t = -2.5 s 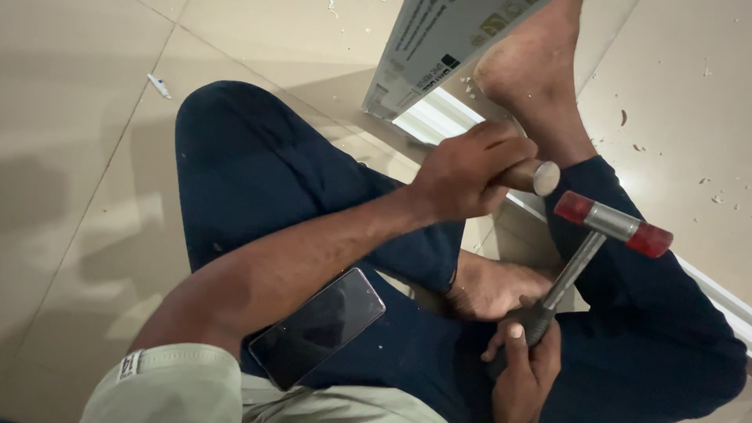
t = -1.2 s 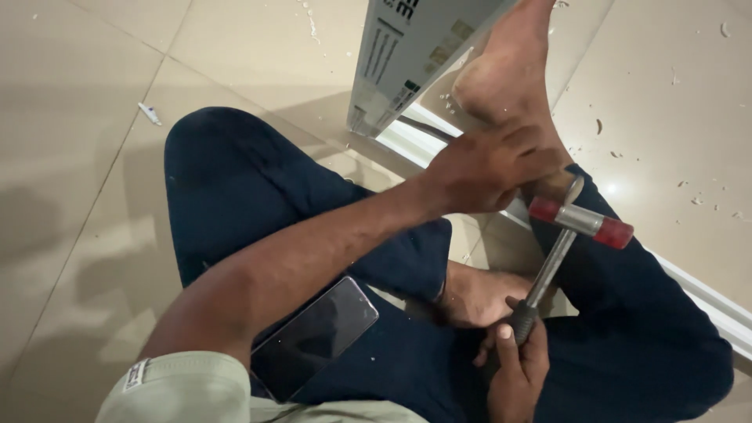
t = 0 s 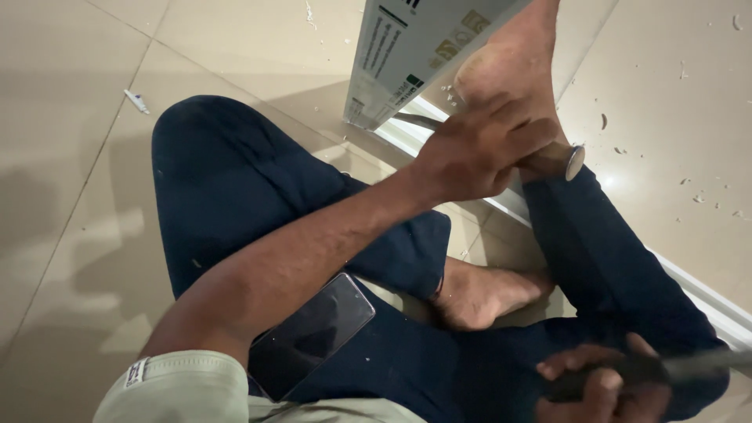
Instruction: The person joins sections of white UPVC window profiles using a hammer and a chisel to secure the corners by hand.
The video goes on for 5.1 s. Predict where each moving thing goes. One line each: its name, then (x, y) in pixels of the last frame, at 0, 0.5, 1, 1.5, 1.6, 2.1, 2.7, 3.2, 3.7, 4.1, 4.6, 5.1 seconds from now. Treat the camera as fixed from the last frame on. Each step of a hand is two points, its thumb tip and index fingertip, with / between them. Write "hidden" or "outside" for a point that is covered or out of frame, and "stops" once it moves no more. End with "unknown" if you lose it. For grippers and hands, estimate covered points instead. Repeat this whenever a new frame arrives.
red-headed mallet: (693, 367) (608, 260) (662, 313) (599, 254) (602, 246) (634, 164) (634, 207) (522, 256) (505, 258) (571, 227) (614, 230) (622, 216)
wooden-handled chisel: (493, 141) (479, 155) (477, 153) (467, 158) (468, 160) (461, 171) (475, 180) (475, 176) (456, 183) (458, 190) (464, 170) (482, 164)
black smartphone: (311, 336) (311, 336) (311, 336) (311, 336) (311, 336) (311, 336) (358, 253) (250, 332) (237, 401) (271, 374) stops
left hand: (523, 156)/(551, 131) (513, 174)/(536, 154) (505, 169)/(527, 145) (502, 177)/(518, 155) (502, 180)/(516, 160) (473, 180)/(492, 150) (385, 197)/(365, 177) (289, 278)/(277, 253) (311, 357)/(346, 343) (374, 291)/(392, 266) (508, 202)/(547, 189) (537, 210)/(578, 180)
right hand: (613, 357)/(637, 337) (529, 314)/(537, 294) (573, 341)/(588, 317) (523, 309)/(530, 294) (517, 301)/(529, 287) (506, 214)/(543, 204) (529, 219)/(562, 222) (537, 219)/(526, 211) (523, 226)/(507, 217) (531, 226)/(547, 218) (560, 245)/(564, 234) (542, 250)/(561, 232)

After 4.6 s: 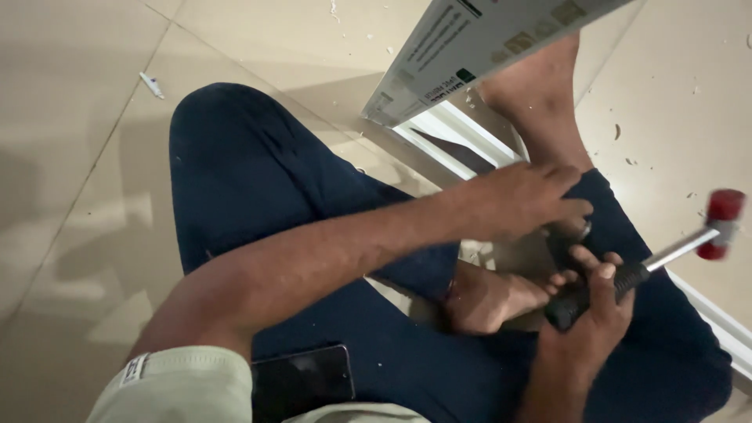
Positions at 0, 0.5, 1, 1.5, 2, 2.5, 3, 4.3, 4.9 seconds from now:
red-headed mallet: (667, 254) (681, 239) (676, 232) (660, 275) (717, 404) (622, 272) (697, 382) outside (642, 262)
wooden-handled chisel: (505, 182) (527, 178) (507, 162) (510, 153) (516, 149) (508, 156) (508, 157) (546, 123) (536, 131)
left hand: (551, 217)/(594, 207) (585, 228)/(634, 200) (554, 206)/(595, 163) (565, 176)/(582, 150) (565, 173)/(581, 148) (569, 184)/(582, 160) (557, 186)/(566, 169) (612, 151)/(630, 122) (594, 158)/(619, 132)
right hand: (607, 265)/(610, 254) (588, 270)/(607, 252) (597, 272)/(602, 252) (558, 322)/(605, 297) (599, 364)/(697, 405) (520, 322)/(595, 299) (555, 354)/(647, 374) (559, 338)/(638, 322) (542, 311)/(614, 286)

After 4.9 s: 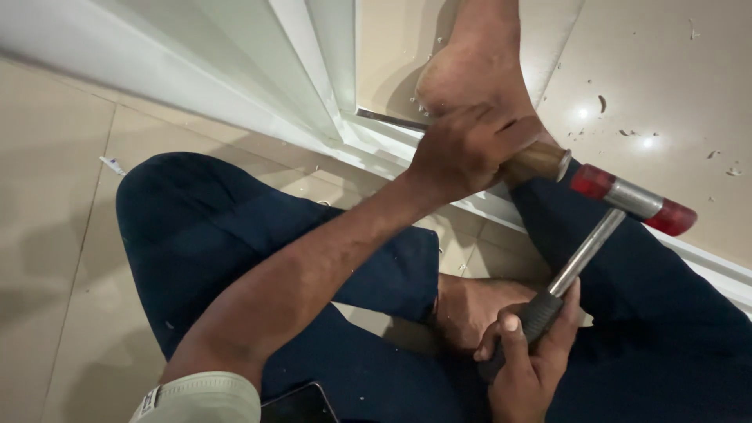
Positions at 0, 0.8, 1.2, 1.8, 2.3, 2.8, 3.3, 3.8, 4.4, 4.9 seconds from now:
red-headed mallet: (587, 249) (553, 250) (567, 250) (569, 266) (578, 262) (576, 261) (585, 135) (570, 125) stops
wooden-handled chisel: (464, 139) (482, 154) (467, 145) (468, 140) (469, 144) (470, 140) (475, 187) (438, 172) (431, 189) (427, 185)
white UPVC window frame: (329, 118) (329, 118) (329, 118) (329, 118) (329, 118) (329, 118) (329, 118) (329, 118) (309, 124) (324, 120)
left hand: (526, 154)/(538, 126) (552, 168)/(556, 156) (537, 170)/(538, 135) (521, 158)/(531, 137) (524, 161)/(536, 142) (528, 148)/(538, 134) (533, 214)/(538, 212) (491, 196)/(507, 170) (228, 63)/outside (381, 2)/outside
right hand: (508, 313)/(577, 275) (492, 309)/(547, 269) (499, 316)/(558, 277) (501, 326)/(576, 296) (500, 319)/(561, 284) (504, 323)/(571, 291) (592, 194)/(613, 150) (500, 201)/(520, 158) (469, 217)/(461, 185) (452, 221)/(458, 196)

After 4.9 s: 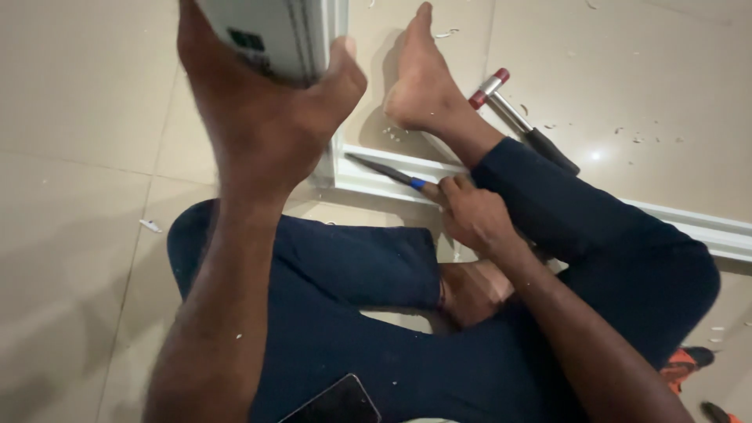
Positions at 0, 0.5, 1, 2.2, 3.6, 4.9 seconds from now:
wooden-handled chisel: (421, 186) (427, 187) (455, 168) (449, 181) (431, 180) (451, 177)
white UPVC window frame: (329, 147) (341, 155) (344, 141) (340, 148) (343, 144) (339, 153)
left hand: (344, 65)/(273, 6) (322, 101)/(216, 39) (308, 118)/(252, 45) (270, 43)/(351, 31) (290, 35)/(358, 22) (303, 14)/(367, 101)
right hand: (450, 208)/(449, 188) (453, 208)/(435, 187) (475, 181)/(483, 172) (485, 194)/(469, 187) (457, 211)/(436, 176) (491, 205)/(464, 173)

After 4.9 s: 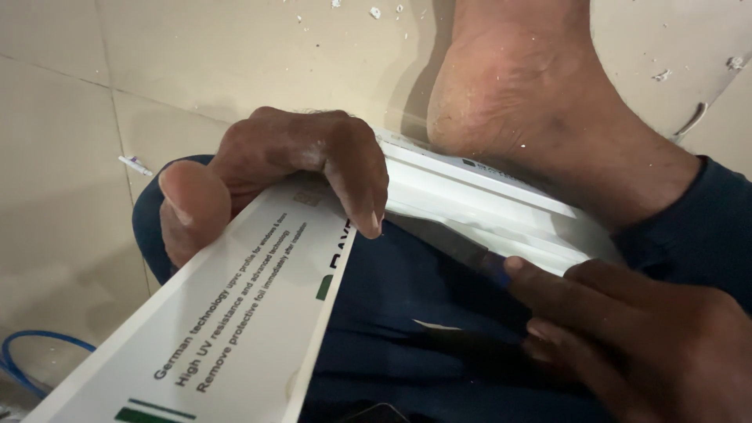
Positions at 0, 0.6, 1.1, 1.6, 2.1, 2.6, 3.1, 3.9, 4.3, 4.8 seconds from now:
wooden-handled chisel: (499, 270) (486, 285) (466, 273) (481, 255) (468, 264) (474, 252) (463, 263) (462, 268) (477, 259) (485, 269)
white UPVC window frame: (329, 229) (322, 237) (320, 237) (327, 236) (329, 262) (337, 237) (363, 256) (346, 261) (360, 246) (353, 229)
left hand: (145, 182)/(359, 226) (138, 196)/(349, 229) (116, 196)/(341, 231) (120, 183)/(291, 165) (131, 191)/(307, 179) (101, 151)/(324, 163) (157, 189)/(369, 208) (153, 188)/(339, 202) (173, 178)/(359, 209) (166, 158)/(359, 198)
right hand: (542, 344)/(521, 274) (515, 355)/(497, 292) (495, 336)/(480, 278) (519, 305)/(496, 246) (493, 312)/(479, 262) (507, 302)/(512, 247) (484, 320)/(484, 272) (488, 300)/(498, 266) (491, 305)/(496, 259) (498, 324)/(502, 267)

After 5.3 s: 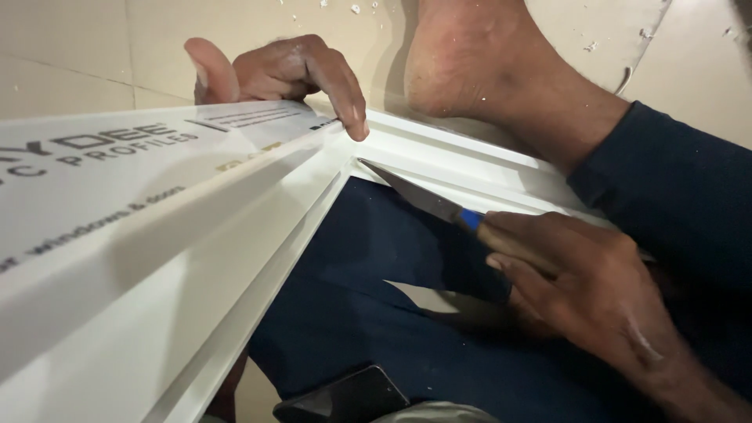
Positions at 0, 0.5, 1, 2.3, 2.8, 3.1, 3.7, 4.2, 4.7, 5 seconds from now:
wooden-handled chisel: (470, 220) (466, 229) (442, 213) (456, 213) (448, 217) (440, 219) (426, 203) (438, 218) (442, 217) (470, 218)
white UPVC window frame: (327, 153) (324, 157) (319, 162) (338, 171) (342, 165) (347, 161) (326, 159) (340, 164) (326, 165) (322, 148)
left hand: (180, 56)/(346, 121) (179, 52)/(349, 128) (196, 74)/(348, 139) (202, 60)/(349, 126) (203, 55)/(351, 125) (207, 59)/(337, 121) (225, 68)/(317, 112) (171, 47)/(325, 127) (178, 34)/(326, 111) (194, 42)/(322, 97)
right hand: (502, 271)/(499, 224) (484, 270)/(494, 231) (463, 247)/(465, 217) (481, 240)/(477, 207) (469, 262)/(468, 218) (458, 261)/(452, 223) (454, 247)/(431, 207) (457, 257)/(445, 213) (475, 269)/(442, 219) (494, 258)/(489, 221)

